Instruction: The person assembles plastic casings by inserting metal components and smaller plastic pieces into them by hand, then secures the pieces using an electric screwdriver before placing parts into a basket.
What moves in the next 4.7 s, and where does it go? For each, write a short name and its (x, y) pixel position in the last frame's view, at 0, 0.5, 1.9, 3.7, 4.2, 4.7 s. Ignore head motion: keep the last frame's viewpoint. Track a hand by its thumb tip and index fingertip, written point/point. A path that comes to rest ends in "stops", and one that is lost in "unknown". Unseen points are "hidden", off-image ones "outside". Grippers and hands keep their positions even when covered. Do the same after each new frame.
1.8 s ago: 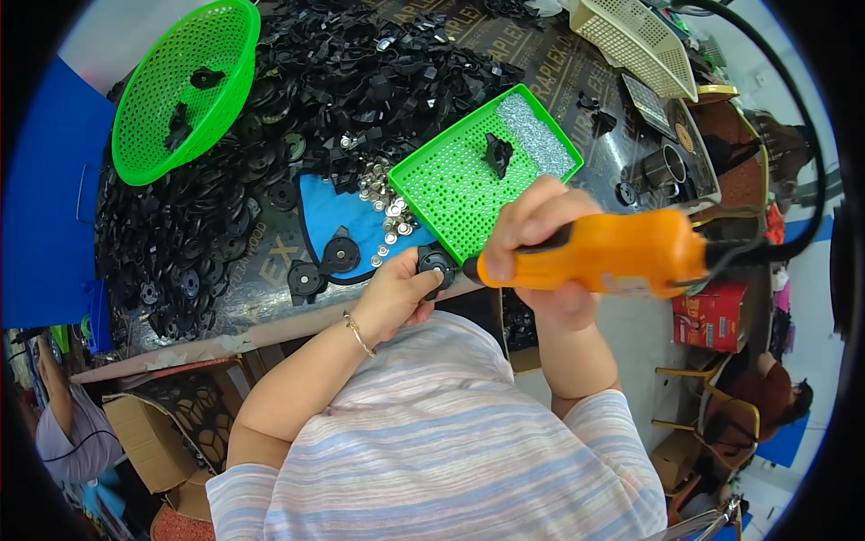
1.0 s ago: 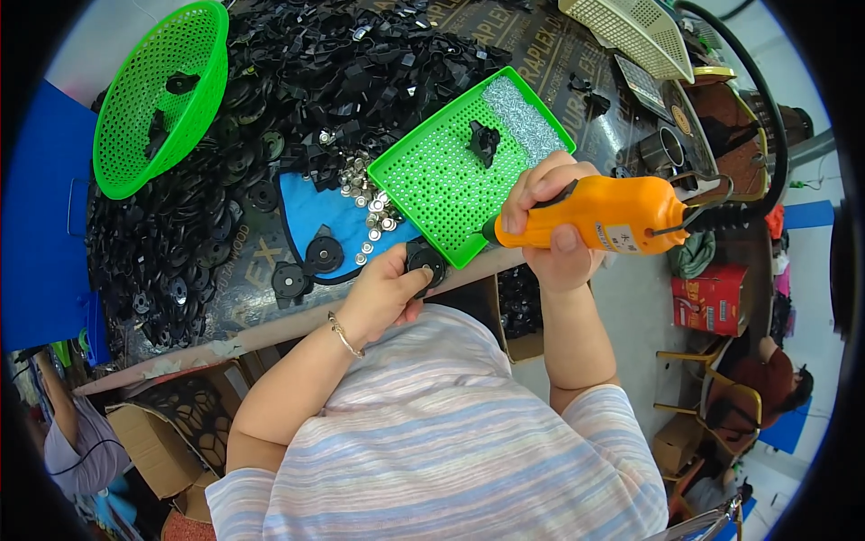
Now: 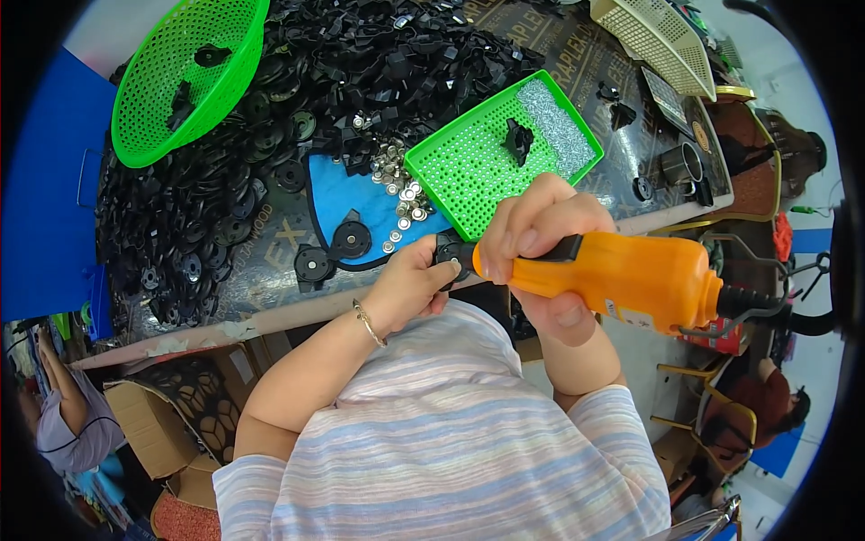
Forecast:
orange electric screwdriver: (601, 273) (621, 231) (602, 292) (629, 218) (627, 218) (654, 280)
round black plastic casing: (350, 238) (350, 238) (350, 238) (434, 266) (449, 256) (448, 259)
left hand: (460, 265)/(455, 265) (454, 266)/(454, 256) (463, 290)/(457, 248) (437, 263)/(437, 253) (452, 260)/(451, 252) (453, 262)/(452, 258)
right hand: (556, 322)/(530, 241) (602, 259)/(571, 194) (579, 350)/(536, 265) (598, 223)/(595, 178) (594, 221)/(589, 180) (673, 324)/(639, 230)

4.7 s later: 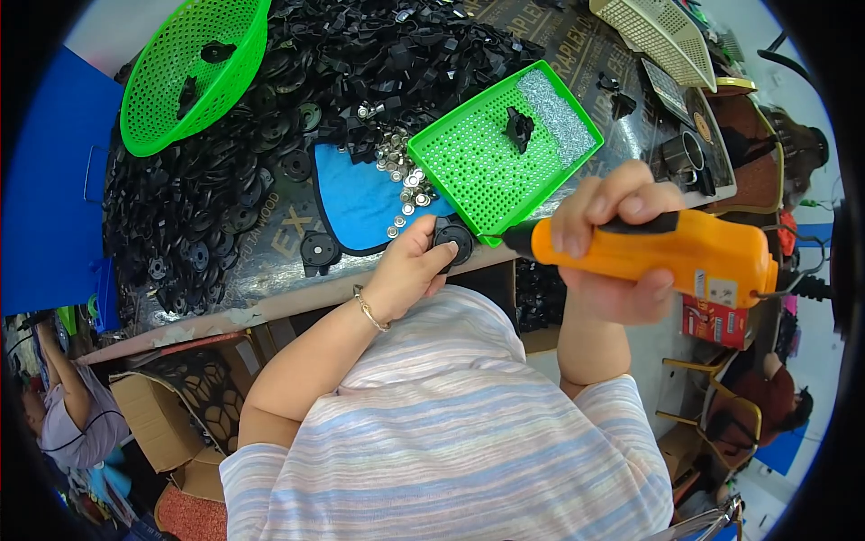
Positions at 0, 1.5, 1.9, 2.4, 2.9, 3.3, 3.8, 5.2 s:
orange electric screwdriver: (651, 252) (595, 174) (594, 177) (612, 229) (597, 229) (632, 241) (623, 203) (612, 256)
left hand: (457, 247)/(456, 243) (460, 249)/(453, 247) (462, 249)/(453, 248) (462, 248)/(456, 244) (460, 248)/(454, 246) (457, 250)/(452, 245) (450, 249)/(454, 228) (463, 273)/(460, 229)
right hand: (672, 295)/(635, 203) (564, 190)/(550, 139) (559, 194)/(548, 143) (603, 265)/(559, 183) (572, 268)/(531, 194) (633, 290)/(588, 199) (598, 220)/(580, 168) (602, 308)/(557, 218)

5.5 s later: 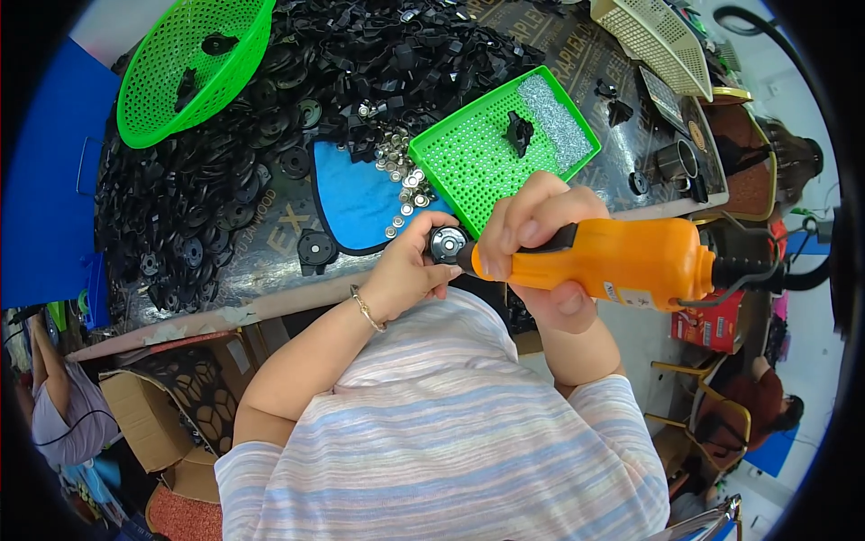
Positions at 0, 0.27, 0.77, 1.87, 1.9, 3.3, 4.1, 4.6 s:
orange electric screwdriver: (599, 260) (597, 262) (595, 254) (636, 199) (636, 200) (616, 256) (641, 198) (635, 187)
round black plastic casing: (446, 245) (445, 245) (450, 244) (197, 54) stops
round black plastic casing: (316, 248) (316, 248) (316, 248) (315, 257) (317, 257) (452, 252) stops
left hand: (460, 272)/(456, 230) (460, 273)/(456, 231) (461, 272)/(459, 229) (323, 255)/(307, 235) (324, 252)/(309, 234) (457, 255)/(456, 252) stops
right hand: (559, 308)/(527, 230) (553, 311)/(523, 237) (550, 317)/(512, 236) (616, 193)/(616, 161) (613, 194)/(613, 161) (607, 293)/(571, 224) (627, 198)/(615, 157) (621, 188)/(607, 153)

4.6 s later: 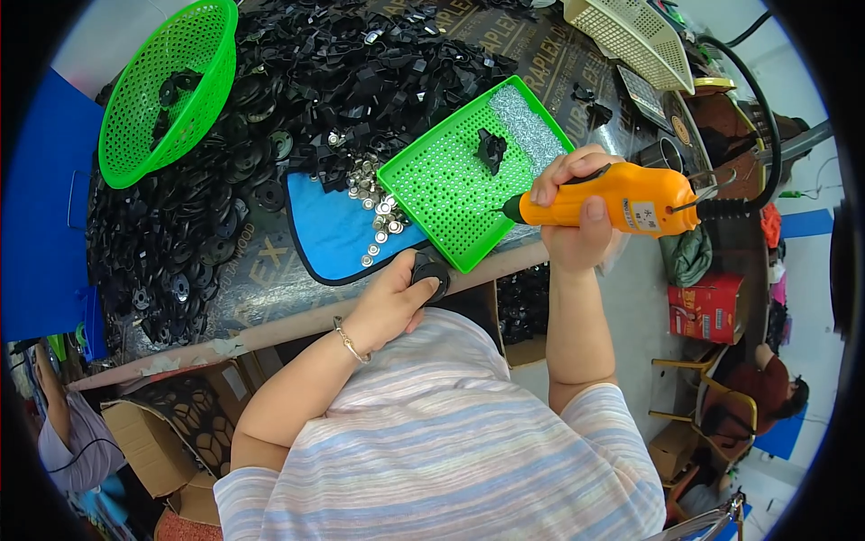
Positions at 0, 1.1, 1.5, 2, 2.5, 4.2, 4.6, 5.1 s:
orange electric screwdriver: (610, 199) (572, 293) (608, 204) (587, 190) (583, 302) (586, 294) (607, 294) (609, 297)
left hand: (438, 282)/(432, 277) (439, 278)/(437, 274) (431, 280)/(432, 257) (438, 292)/(440, 260) (444, 308)/(442, 262) (436, 296)/(434, 260) (429, 286)/(433, 271) (428, 284)/(430, 268)
right hand: (593, 203)/(579, 165) (548, 357)/(514, 263) (603, 214)/(582, 161) (565, 199)/(555, 156) (608, 353)/(559, 272) (631, 363)/(578, 263) (656, 356)/(604, 261) (644, 352)/(598, 266)

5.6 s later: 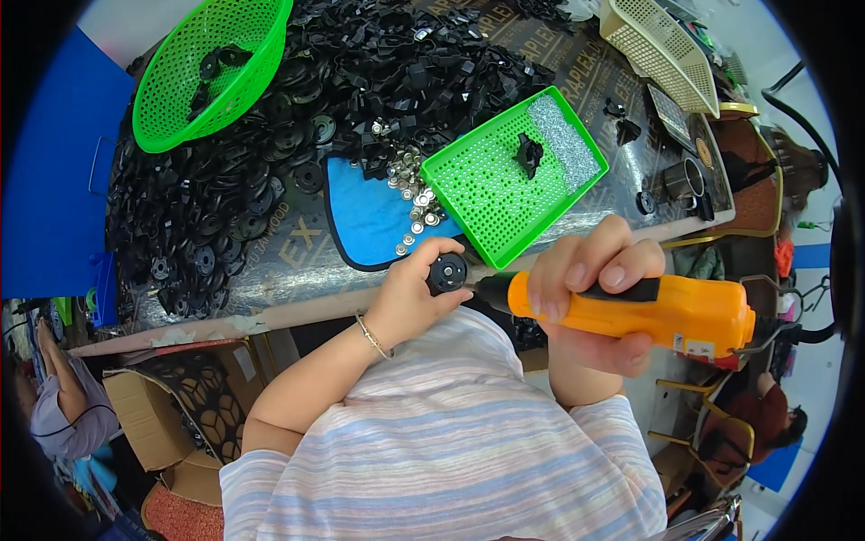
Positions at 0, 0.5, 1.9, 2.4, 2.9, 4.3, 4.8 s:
orange electric screwdriver: (631, 307) (589, 312) (701, 242) (688, 226) (658, 173) (674, 113) (674, 113)
round black plastic casing: (447, 273) (449, 272) (216, 105) stops
black plastic casing base: (528, 154) (528, 154) (528, 154) (524, 153) (345, 238) (302, 288) (311, 283)
left hand: (467, 298)/(459, 254) (457, 300)/(456, 259) (494, 172)/(502, 137) (514, 168)/(516, 134) (353, 256)/(341, 221) (305, 284)/(304, 276) (314, 282)/(312, 274)
right hand: (652, 358)/(616, 280) (578, 372)/(538, 288) (673, 230)/(677, 204) (651, 219)/(665, 191) (622, 179)/(644, 146) (386, 202)/(393, 178) (393, 224)/(376, 205)

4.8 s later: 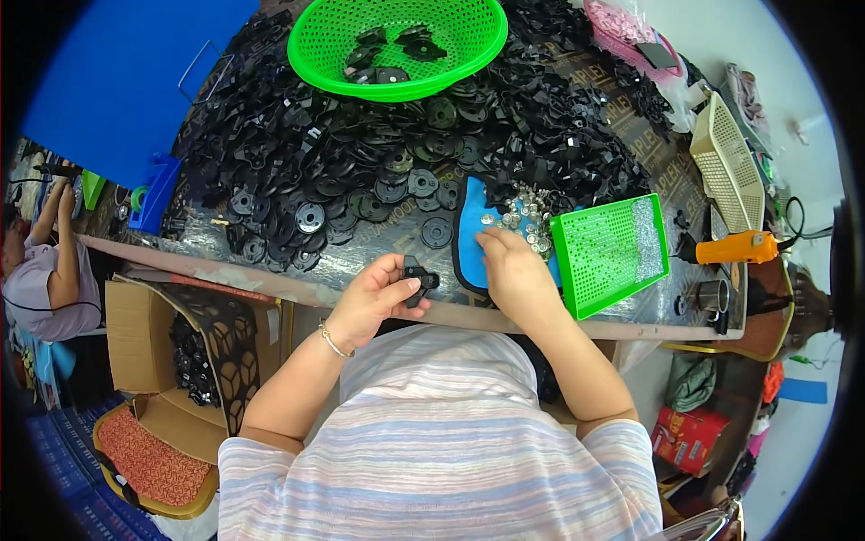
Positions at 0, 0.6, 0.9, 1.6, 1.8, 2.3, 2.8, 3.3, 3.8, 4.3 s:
black plastic casing base: (419, 281) (441, 280) (448, 283) (460, 286) (460, 287) (462, 288) (451, 287) (421, 290) (402, 275) (412, 275)
small round metal insert: hidden hidden (493, 247) (466, 284) (468, 285) (463, 284) (453, 285) (424, 290) (404, 274) hidden
black plastic disc cover: (437, 231) (437, 231) (437, 231) (437, 231) (437, 231) (437, 231) (437, 231) (438, 233) (442, 235) (423, 277)
left hand: (416, 281)/(414, 273) (428, 288)/(436, 267) (435, 292)/(443, 270) (449, 294)/(465, 271) (451, 297)/(464, 272) (445, 295)/(460, 272) (435, 297)/(447, 275) (407, 300)/(420, 279) (387, 288)/(401, 262) (403, 293)/(417, 263)
right hand: (499, 256)/(491, 234) (498, 252)/(495, 243) (501, 248)/(501, 243) (477, 295)/(473, 275) (479, 296)/(475, 277) (494, 280)/(495, 264) (484, 215)/(484, 184) (439, 253)/(444, 214) (448, 255)/(444, 213) (435, 297)/(421, 257)

